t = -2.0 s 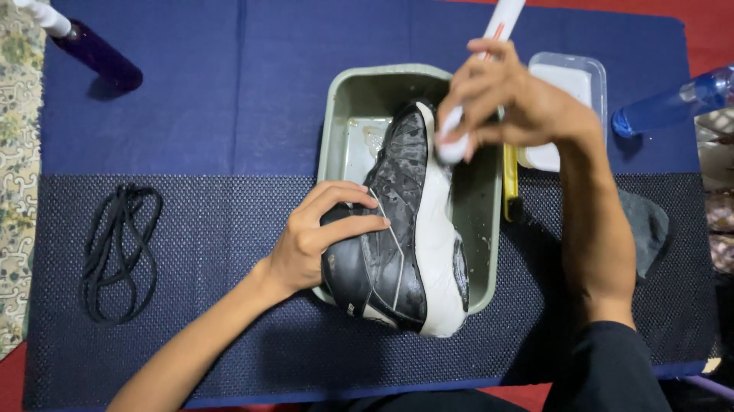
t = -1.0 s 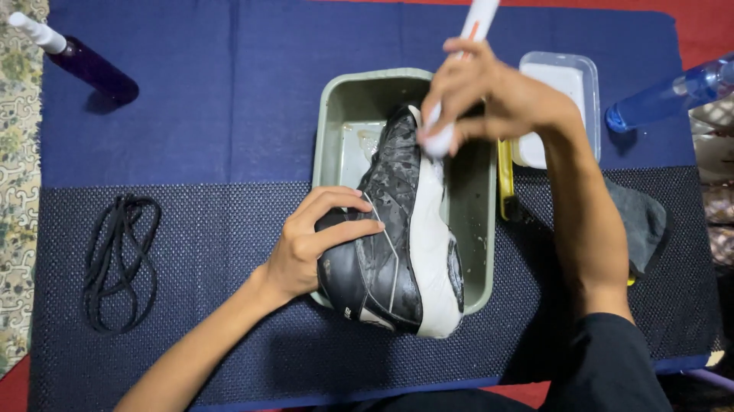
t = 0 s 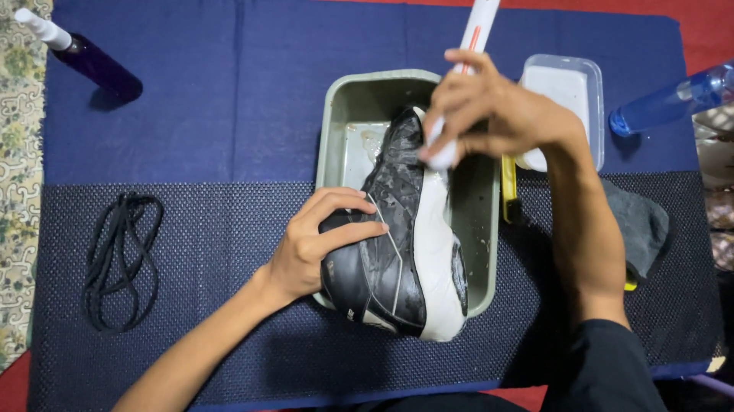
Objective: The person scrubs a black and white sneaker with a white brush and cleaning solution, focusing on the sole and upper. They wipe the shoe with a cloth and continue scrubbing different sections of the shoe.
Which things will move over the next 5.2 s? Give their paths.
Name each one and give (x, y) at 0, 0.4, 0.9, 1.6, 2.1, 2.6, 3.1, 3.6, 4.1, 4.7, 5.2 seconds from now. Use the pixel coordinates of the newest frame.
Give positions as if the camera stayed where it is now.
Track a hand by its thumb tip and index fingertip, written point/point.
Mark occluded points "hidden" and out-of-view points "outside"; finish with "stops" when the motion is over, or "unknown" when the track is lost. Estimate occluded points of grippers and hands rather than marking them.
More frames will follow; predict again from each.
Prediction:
white brush with orange stripe: (466, 71) (475, 69) (479, 88) (466, 69) (462, 71) (464, 76) (475, 62) (482, 51) (469, 58) (488, 68) (472, 78)
right hand: (447, 154)/(429, 153) (452, 149)/(447, 150) (451, 175)/(450, 177) (442, 148)/(427, 151) (441, 157)/(427, 160) (450, 161)/(432, 166) (451, 141)/(452, 141) (449, 122)/(427, 106) (435, 132)/(436, 135) (473, 127)/(446, 131) (447, 159)/(430, 156)

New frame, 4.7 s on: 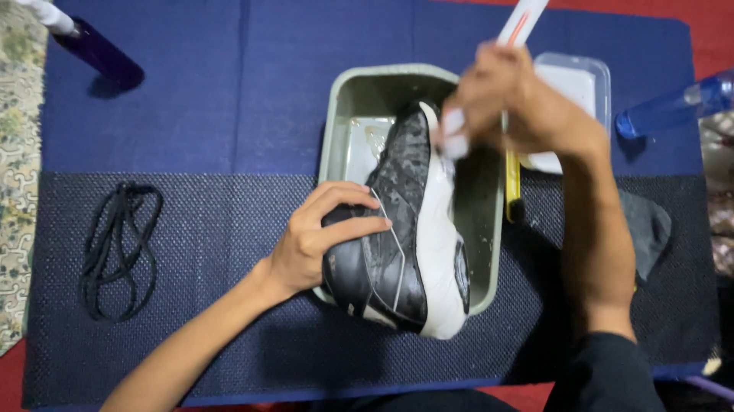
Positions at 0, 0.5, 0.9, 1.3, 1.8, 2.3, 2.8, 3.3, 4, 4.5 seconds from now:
white brush with orange stripe: (495, 64) (479, 75) (488, 106) (495, 104) (465, 164) (478, 180) (494, 179) (463, 151) (530, 189) (592, 329)
left hand: (375, 240)/(385, 224) (373, 241)/(385, 225) (371, 242)/(383, 225) (375, 243)/(385, 225) (370, 237)/(386, 226) (373, 242)/(385, 226) (372, 240)/(385, 226) (375, 243)/(384, 227) (374, 241)/(386, 229) (390, 287)/(393, 231)
right hand: (478, 125)/(452, 128) (452, 157)/(435, 153) (464, 186)/(432, 215) (462, 163)/(434, 197) (448, 255)/(425, 259) (458, 258)/(416, 266) (474, 249)/(455, 261) (435, 215)/(430, 208) (469, 280)/(513, 287) (462, 370)/(475, 373)

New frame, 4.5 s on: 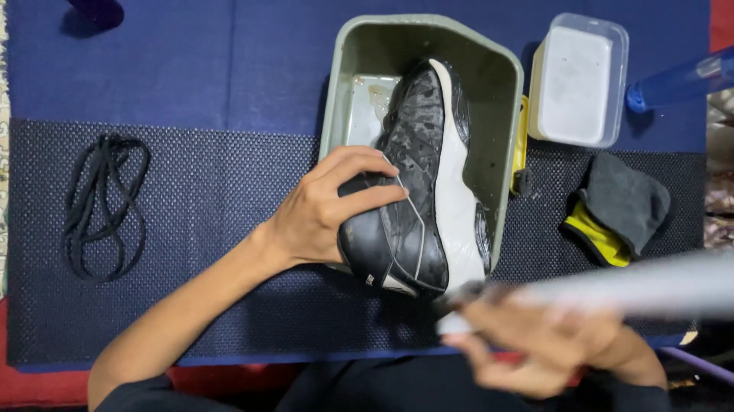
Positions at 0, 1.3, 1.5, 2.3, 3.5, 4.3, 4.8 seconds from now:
black and white sneaker: (421, 192) (429, 193) (432, 191) (435, 192) (449, 201) (454, 194) (453, 192)
white brush with orange stripe: (602, 298) (601, 332) (613, 316) (581, 289) (584, 306) (548, 314) (578, 289)
left hand: (397, 250)/(403, 192) (398, 247)/(406, 195) (400, 250)/(407, 193) (397, 270)/(408, 189) (420, 267)/(421, 198) (436, 280)/(435, 199) (435, 274)/(435, 198)
right hand: (465, 335)/(478, 338) (484, 346)/(474, 354) (501, 327)/(492, 358) (478, 332)/(490, 358) (515, 348)/(520, 351) (500, 324)/(501, 325) (520, 324)/(515, 335)

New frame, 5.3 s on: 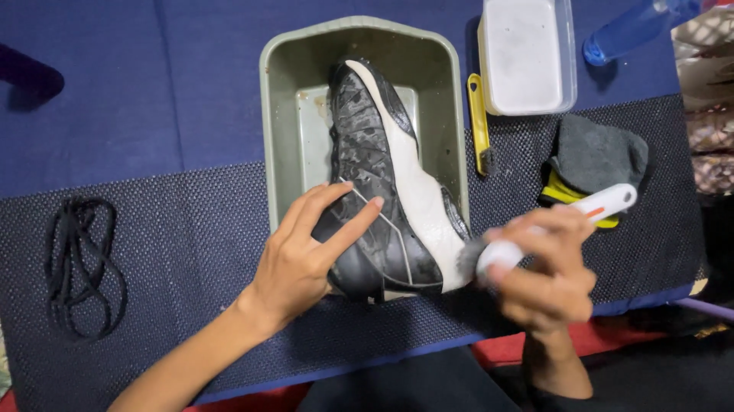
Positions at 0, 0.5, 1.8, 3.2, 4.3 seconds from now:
black and white sneaker: (389, 195) (374, 199) (339, 227) (353, 255) (350, 246)
white brush with orange stripe: (553, 225) (529, 180) (550, 70) (533, 95) (489, 121)
left hand: (345, 234)/(371, 205) (327, 222)/(356, 193) (316, 200)/(324, 191) (341, 229)/(344, 238) (340, 204)/(345, 212)
right hand: (493, 280)/(482, 280) (496, 286)/(446, 262) (503, 104)/(528, 79) (475, 164)/(468, 179) (439, 183)/(441, 187)

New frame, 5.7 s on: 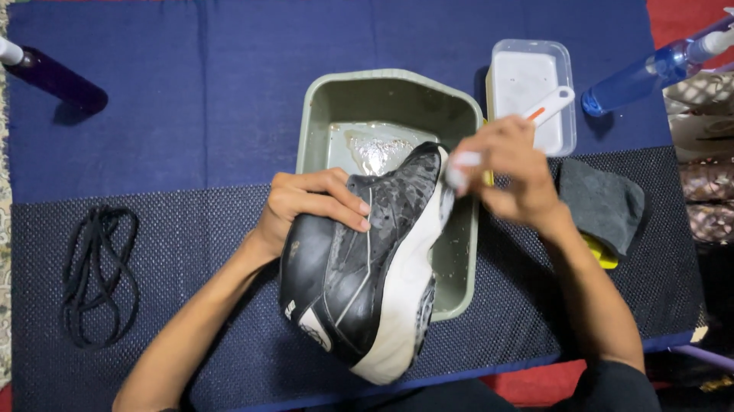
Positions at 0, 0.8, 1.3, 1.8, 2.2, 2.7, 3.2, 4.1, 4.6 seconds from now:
black and white sneaker: (369, 265) (383, 274) (389, 280) (391, 288) (388, 291) (410, 301) (408, 306) (402, 307) (400, 297)
white brush with orange stripe: (513, 134) (595, 118) (543, 118) (533, 129) (523, 132) (567, 124) (595, 143) (557, 160) (560, 153)
left hand: (362, 225)/(363, 232) (356, 282)/(369, 271) (378, 261)/(374, 270) (380, 264)/(376, 275) (380, 267)/(373, 276) (384, 313)/(394, 306) (381, 315)/(390, 312) (382, 309)/(392, 309) (382, 297)/(388, 293)
right hand: (451, 188)/(451, 178) (560, 164)/(582, 138) (491, 172)/(495, 175) (487, 194)/(492, 184) (481, 204)/(488, 195) (531, 178)/(535, 157) (564, 214)/(568, 187) (528, 232)/(527, 227) (528, 235)/(516, 232)

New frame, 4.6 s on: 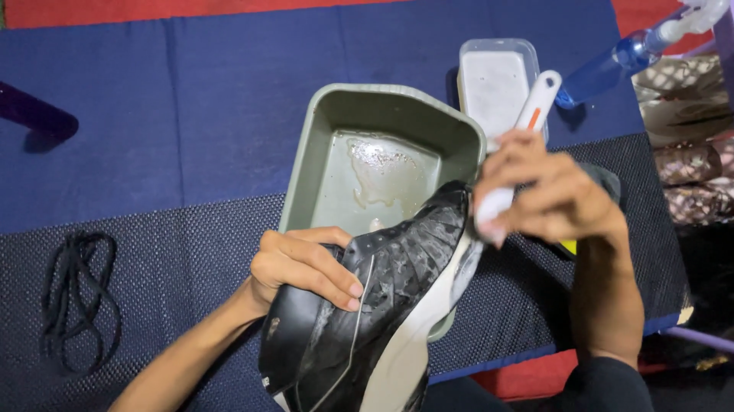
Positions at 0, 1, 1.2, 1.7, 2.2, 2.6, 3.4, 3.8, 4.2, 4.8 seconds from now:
black and white sneaker: (367, 307) (362, 292) (359, 295) (357, 276) (362, 268) (349, 264) stops
white brush with orange stripe: (520, 151) (510, 151) (503, 171) (503, 154) (513, 157) (483, 185) (476, 150) (474, 129) (471, 134) (463, 112)
green plastic basin: (380, 207) (378, 210) (381, 210) (387, 213) (387, 222) stops
left hand: (347, 308)/(356, 303) (342, 280)/(351, 274) (347, 280)/(352, 275) (347, 263)/(349, 256) (349, 239)/(350, 253) (330, 253)/(334, 247) (328, 244)/(333, 248) stops
right hand: (495, 234)/(484, 231) (493, 263)/(452, 262) (468, 271)/(438, 273) (472, 262)/(434, 255) (451, 194)/(456, 162) (454, 195)/(456, 176) (429, 199)/(429, 212) (411, 240)/(422, 251) (421, 187)/(442, 198) (422, 161)/(428, 165)

